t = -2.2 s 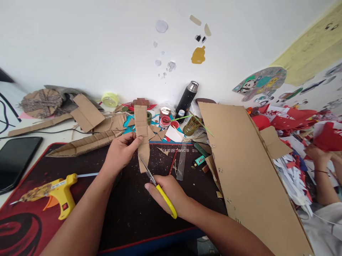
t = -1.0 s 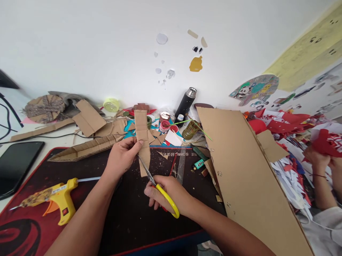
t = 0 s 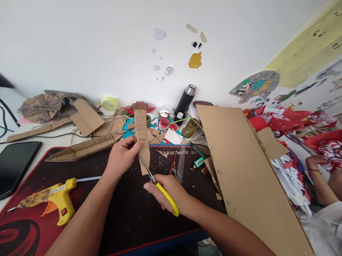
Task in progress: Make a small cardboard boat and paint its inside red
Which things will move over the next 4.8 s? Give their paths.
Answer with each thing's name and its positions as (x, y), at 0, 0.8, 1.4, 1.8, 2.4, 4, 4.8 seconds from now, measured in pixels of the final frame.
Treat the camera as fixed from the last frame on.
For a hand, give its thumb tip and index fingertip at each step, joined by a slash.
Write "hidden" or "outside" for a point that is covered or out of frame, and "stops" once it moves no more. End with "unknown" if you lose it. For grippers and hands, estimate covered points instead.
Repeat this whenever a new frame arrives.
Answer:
brown cardboard strip: (142, 140) (142, 141) (143, 141) (143, 141) (144, 142) (141, 138) (134, 133)
scissors with yellow and red handles: (157, 184) (157, 185) (156, 186) (157, 188) (156, 187) (156, 188) (167, 174)
left hand: (147, 141)/(142, 147) (146, 142)/(140, 150) (146, 142)/(141, 149) (146, 143)/(142, 149) (147, 143)/(140, 151) (142, 140)/(139, 147) (137, 136)/(133, 146)
right hand: (143, 185)/(153, 195) (147, 186)/(157, 194) (147, 188)/(156, 196) (147, 189)/(157, 195) (142, 197)/(148, 197) (145, 190)/(157, 198) (159, 165)/(155, 174)

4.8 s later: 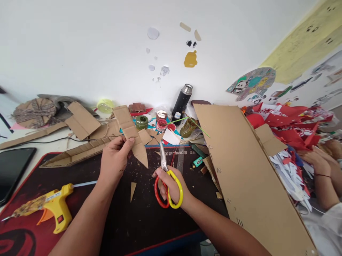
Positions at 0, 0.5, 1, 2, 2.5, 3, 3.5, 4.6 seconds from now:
brown cardboard strip: (131, 135) (137, 137) (138, 137) (139, 137) (145, 141) (143, 153) (151, 175) (145, 161)
scissors with yellow and red handles: (166, 175) (160, 171) (166, 165) (172, 160) (168, 164) (171, 162) (177, 156) (178, 156)
left hand: (134, 138)/(131, 149) (142, 142)/(137, 151) (144, 145)/(140, 152) (146, 143)/(144, 153) (147, 143)/(144, 154) (150, 147)/(145, 150) (161, 166)/(155, 171) (164, 170)/(160, 169)
right hand: (157, 167)/(153, 176) (151, 164)/(148, 172) (156, 159)/(156, 166) (168, 152)/(162, 160) (160, 160)/(159, 164) (166, 155)/(160, 163) (173, 147)/(167, 157) (173, 145)/(173, 160)

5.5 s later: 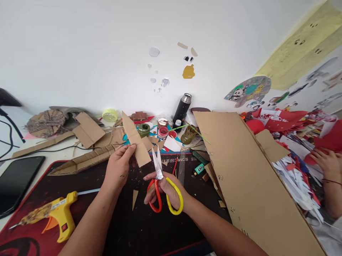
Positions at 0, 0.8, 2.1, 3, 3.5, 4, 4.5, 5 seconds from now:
brown cardboard strip: (135, 140) (128, 136) (128, 136) (131, 137) (131, 138) (132, 138) stops
scissors with yellow and red handles: (161, 179) (155, 185) (155, 182) (157, 181) stops
left hand: (136, 144)/(134, 153) (135, 144)/(134, 151) (136, 146)/(134, 150) (139, 147)/(136, 151) (139, 147)/(137, 151) stops
right hand: (162, 176)/(144, 180) (145, 186)/(140, 188) (143, 182)/(142, 187) (148, 180)/(146, 190) (147, 179)/(150, 190) (146, 178)/(150, 190) (146, 181)/(147, 188) (146, 185)/(147, 190)

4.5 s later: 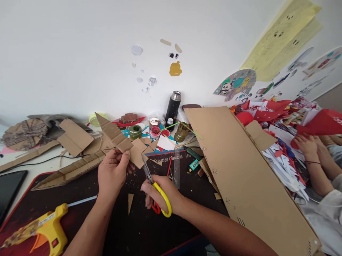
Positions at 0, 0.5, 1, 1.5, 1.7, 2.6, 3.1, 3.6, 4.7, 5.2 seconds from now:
brown cardboard strip: (121, 142) (123, 142) (124, 142) (124, 142) (123, 142) (119, 141) (121, 142) (124, 143) (128, 144) (131, 145)
scissors with yellow and red handles: (152, 183) (154, 183) (152, 181) (153, 180) (152, 180) (150, 178) (151, 176) stops
left hand: (131, 150)/(129, 154) (133, 151)/(130, 155) (133, 150)/(131, 154) (132, 151)/(130, 155) (132, 151)/(129, 155) (129, 150)/(127, 154) (131, 150)/(128, 154) (133, 151)/(130, 154) (136, 153)/(133, 156) (138, 153)/(135, 156)
right hand: (140, 184)/(143, 190) (140, 187)/(143, 192) (139, 184)/(141, 189) (141, 178)/(144, 190) (142, 177)/(144, 190) (136, 179)/(139, 186) (139, 173)/(141, 185) (140, 173)/(143, 187) (143, 173)/(143, 183) (143, 172)/(145, 186)

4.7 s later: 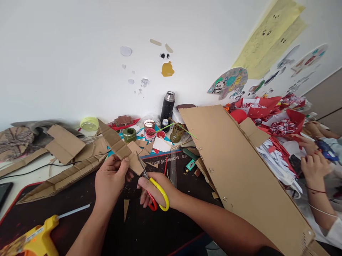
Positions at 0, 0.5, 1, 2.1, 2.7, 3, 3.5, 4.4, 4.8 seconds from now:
brown cardboard strip: (121, 149) (124, 149) (125, 149) (115, 146) (126, 151) (122, 152) (100, 151) (114, 152) (117, 152)
scissors with yellow and red handles: (149, 178) (149, 179) (149, 181) (157, 170) (153, 171) (150, 175) (149, 194) (146, 197) (147, 196)
left hand: (130, 157)/(127, 161) (132, 157)/(130, 160) (133, 157)/(131, 161) (127, 154)/(125, 160) (130, 154)/(129, 161) (125, 153)/(122, 160) (99, 150)/(102, 155) (114, 151)/(114, 160) (117, 152)/(116, 161)
right hand: (137, 178)/(139, 188) (138, 176)/(141, 190) (136, 179)/(141, 191) (148, 166)/(145, 177) (139, 172)/(145, 175) (137, 176)/(141, 181) (138, 204)/(137, 202) (131, 207)/(136, 208) (131, 205)/(136, 207)

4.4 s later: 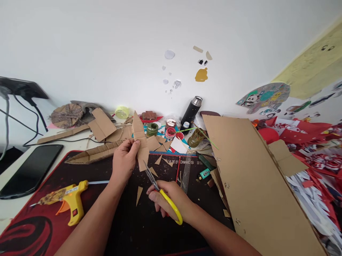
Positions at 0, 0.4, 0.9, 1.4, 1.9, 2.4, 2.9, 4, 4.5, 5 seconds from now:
brown cardboard strip: (140, 141) (142, 142) (143, 141) (144, 141) (144, 141) (145, 141) (145, 141) (144, 142) (145, 143) (146, 143)
left hand: (141, 140)/(138, 148) (143, 142)/(140, 149) (145, 142)/(141, 149) (145, 142)/(143, 149) (146, 142)/(144, 148) (145, 142)/(144, 149) (146, 143)/(144, 149) (145, 143)/(143, 149) (146, 143)/(143, 153) (147, 145)/(145, 152)
right hand: (146, 195)/(147, 197) (146, 193)/(148, 196) (147, 192)/(149, 197) (145, 192)/(151, 198) (146, 192)/(153, 198) (147, 192)/(156, 200) (150, 191)/(159, 200) (143, 204)/(148, 197) (145, 195)/(150, 198) (145, 193)/(154, 200)

